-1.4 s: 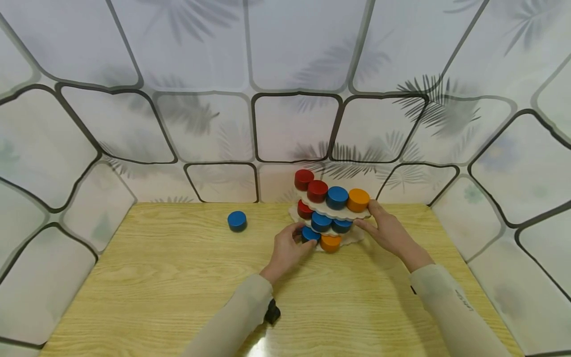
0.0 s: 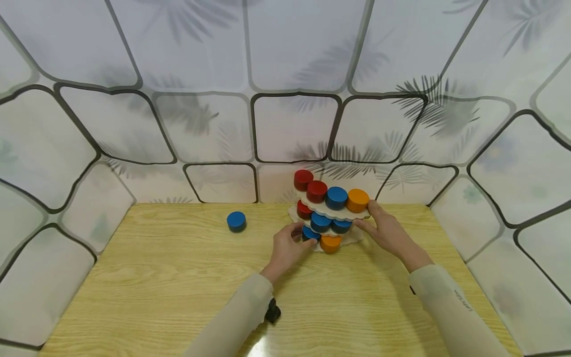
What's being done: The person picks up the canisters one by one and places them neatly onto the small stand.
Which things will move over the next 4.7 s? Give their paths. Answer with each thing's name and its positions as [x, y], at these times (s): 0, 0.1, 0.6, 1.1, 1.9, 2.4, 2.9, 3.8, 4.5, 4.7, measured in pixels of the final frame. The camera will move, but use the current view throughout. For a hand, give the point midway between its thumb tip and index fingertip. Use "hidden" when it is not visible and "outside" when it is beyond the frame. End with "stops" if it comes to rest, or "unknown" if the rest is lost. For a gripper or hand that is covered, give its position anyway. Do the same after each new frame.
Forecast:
blue round canister: [236, 222] [236, 222] [236, 222] [236, 222] [236, 222] [236, 222] [238, 223] [243, 222] [261, 223] [266, 222]
left hand: [310, 232] [308, 232] [281, 223] [250, 212] [235, 214] [236, 215] [238, 218] [244, 220] [262, 220] [267, 220]

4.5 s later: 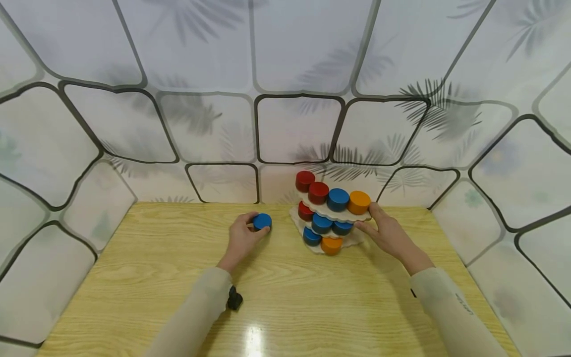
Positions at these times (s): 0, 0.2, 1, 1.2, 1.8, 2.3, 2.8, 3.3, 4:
blue round canister: [262, 223] [267, 223] [285, 223] [288, 223] [292, 223] [295, 223] stops
left hand: [263, 221] [268, 221] [287, 220] [290, 220] [293, 220] [296, 220] stops

